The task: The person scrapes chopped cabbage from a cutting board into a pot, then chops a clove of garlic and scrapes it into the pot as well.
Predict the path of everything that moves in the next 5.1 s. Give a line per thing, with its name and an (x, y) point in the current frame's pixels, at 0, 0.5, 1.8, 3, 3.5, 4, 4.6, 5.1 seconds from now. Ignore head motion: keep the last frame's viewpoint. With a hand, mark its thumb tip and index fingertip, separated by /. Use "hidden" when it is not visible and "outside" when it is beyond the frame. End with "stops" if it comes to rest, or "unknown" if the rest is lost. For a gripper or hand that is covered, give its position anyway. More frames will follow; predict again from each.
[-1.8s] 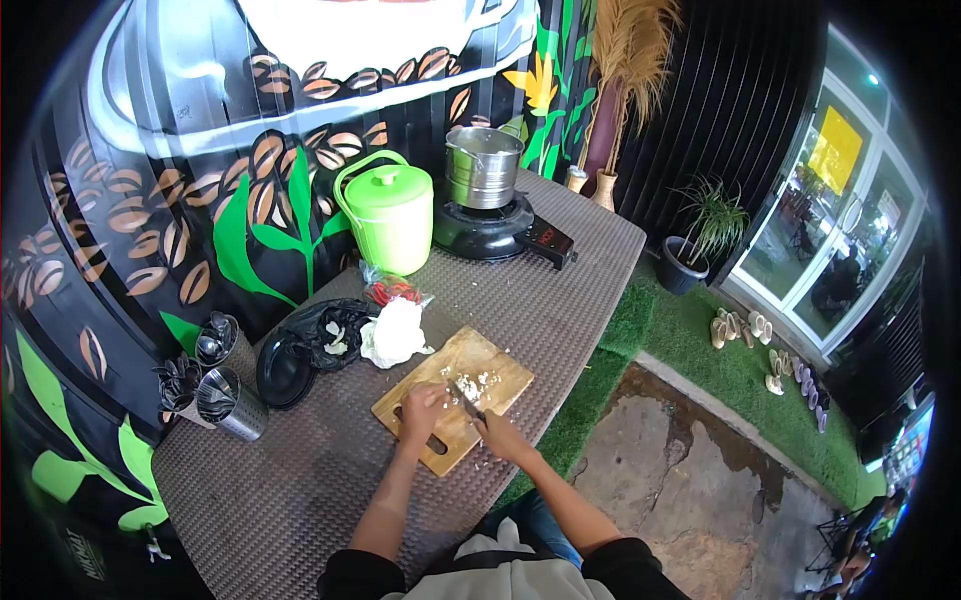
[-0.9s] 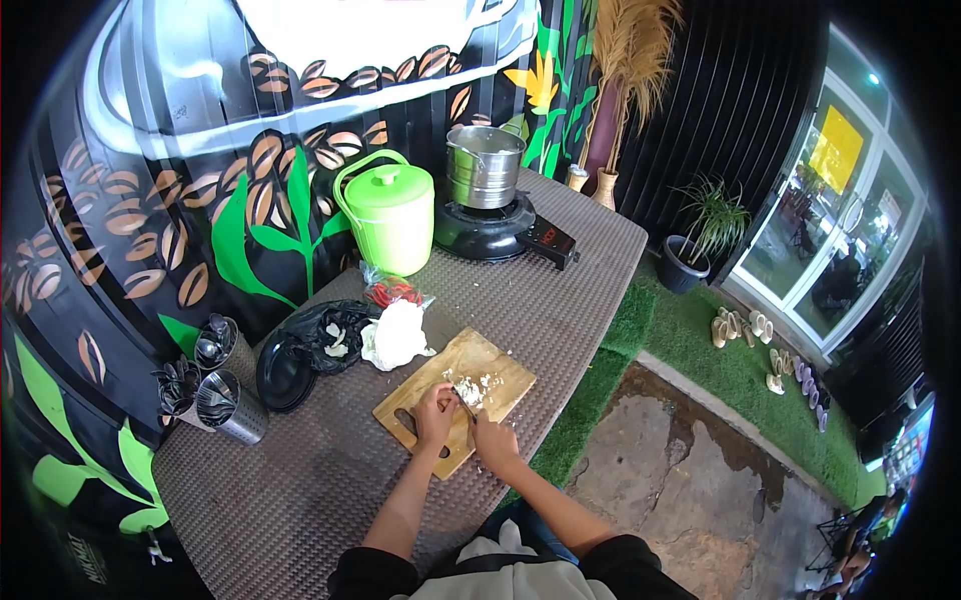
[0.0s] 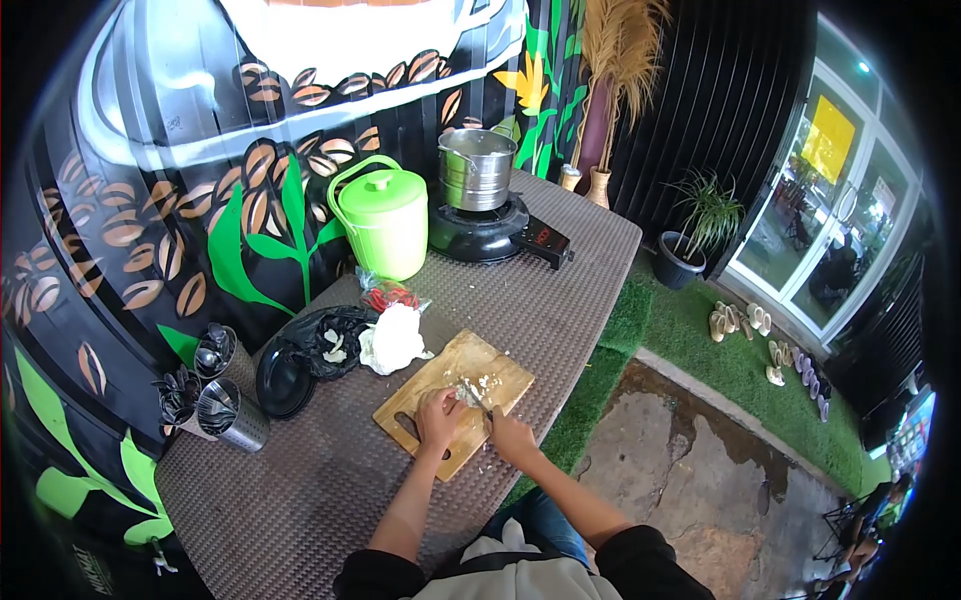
black-handled kitchen knife: (480, 400) (476, 403) (472, 387) (480, 392) (480, 391) (479, 389) (472, 399) (460, 406)
left hand: (461, 400)/(455, 393) (464, 404)/(458, 395) (462, 402)/(457, 397) (464, 405)/(460, 398) (460, 404)/(459, 398) (449, 399)/(450, 394) (435, 411)/(434, 405) (426, 422)/(412, 404)
right hand: (486, 422)/(500, 418) (480, 424)/(491, 420) (480, 401)/(491, 399) (489, 412)/(497, 408) (485, 412)/(497, 410) (490, 408)/(499, 408) (484, 420)/(496, 419) (473, 423)/(486, 418)

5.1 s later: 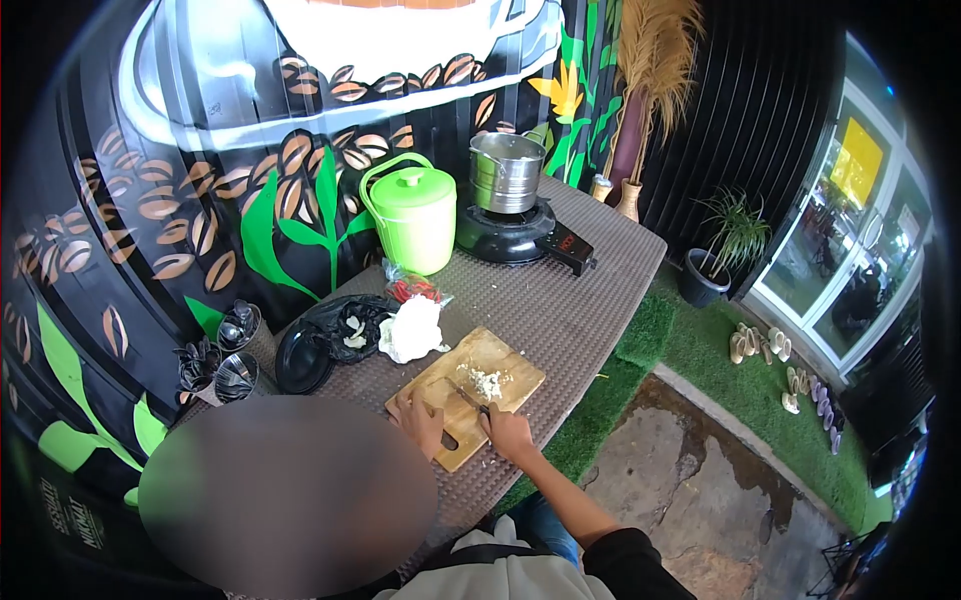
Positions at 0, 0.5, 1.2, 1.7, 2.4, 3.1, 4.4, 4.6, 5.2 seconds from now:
wooden cutting board: (466, 396) (465, 397) (483, 384) (492, 354) (532, 220) (508, 141) (501, 136) stops
black-handled kitchen knife: (470, 399) (486, 391) (526, 369) (531, 351) (593, 216) (566, 145) (528, 137) stops
chopped garlic: (486, 382) (491, 382) (510, 367) (523, 332) (555, 195) (521, 128) hidden hidden hidden
left hand: (436, 411)/(424, 392) (414, 415)/(378, 390) (440, 389)/(444, 378) (436, 369)/(431, 368) (480, 225)/(480, 222) (475, 136)/(468, 135) (481, 125)/(475, 124) (484, 126)/(477, 126) (480, 130)/(471, 133)
right hand: (481, 416)/(494, 413) (497, 412)/(509, 411) (541, 390)/(542, 398) (550, 379)/(553, 373) (607, 234)/(609, 231) (580, 157)/(575, 158) (536, 146)/(541, 140) (544, 143)/(546, 138) (554, 148)/(549, 141)

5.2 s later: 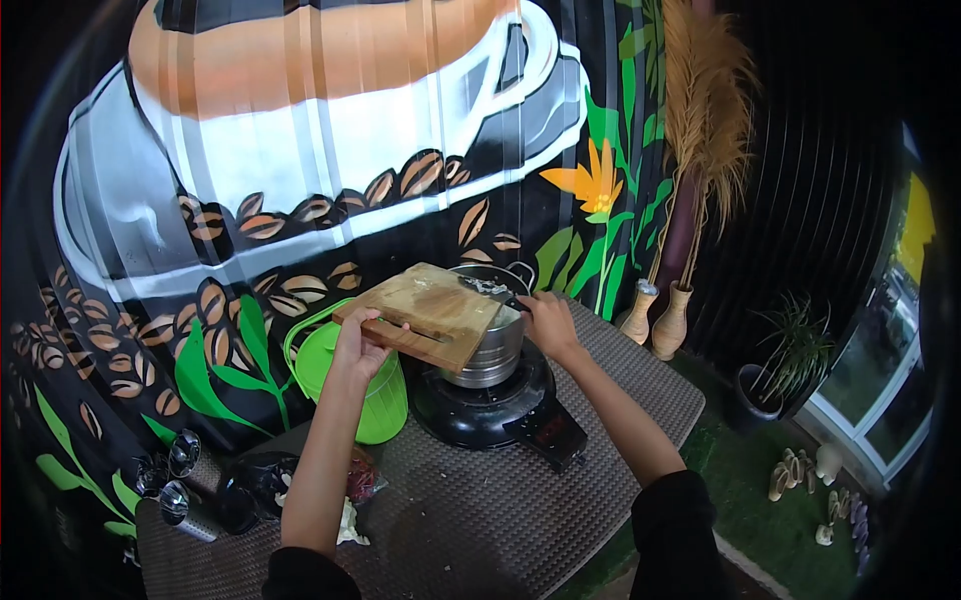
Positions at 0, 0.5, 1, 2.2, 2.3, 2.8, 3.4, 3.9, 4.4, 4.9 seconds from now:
black-handled kitchen knife: (497, 294) (488, 286) (490, 289) (486, 302) (504, 296) (496, 308) (513, 295) (517, 306) (524, 292) (503, 283)
left hand: (378, 312)/(382, 306) (386, 311)/(388, 303) (400, 315)/(404, 306) (397, 331)/(391, 318) (395, 329)/(391, 317) (392, 329)/(392, 320) (392, 324)/(389, 313) (379, 323)/(377, 317) (384, 330)/(383, 319) (384, 337)/(384, 327)
right hand: (527, 313)/(523, 299) (513, 299)/(511, 288) (512, 303)/(513, 290) (513, 320)/(514, 309) (526, 314)/(529, 305) (527, 325)/(529, 314) (536, 305)/(535, 309) (539, 310)/(532, 325) (553, 303)/(554, 301) (522, 300)/(521, 285)

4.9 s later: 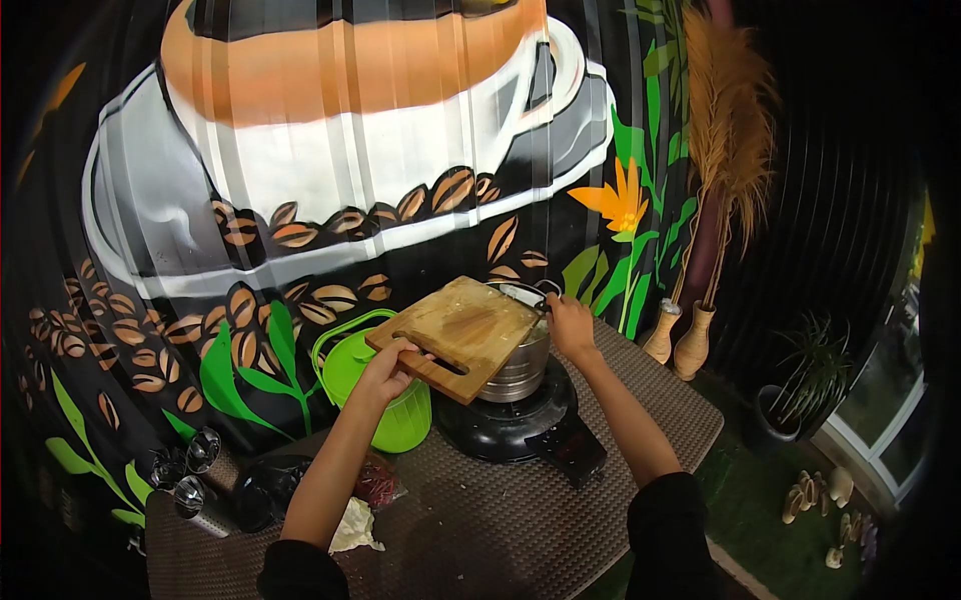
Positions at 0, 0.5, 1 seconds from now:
black-handled kitchen knife: (532, 300) (529, 309) (558, 315)
right hand: (549, 317)/(548, 303) (562, 322)/(565, 310) (581, 339)/(581, 325)

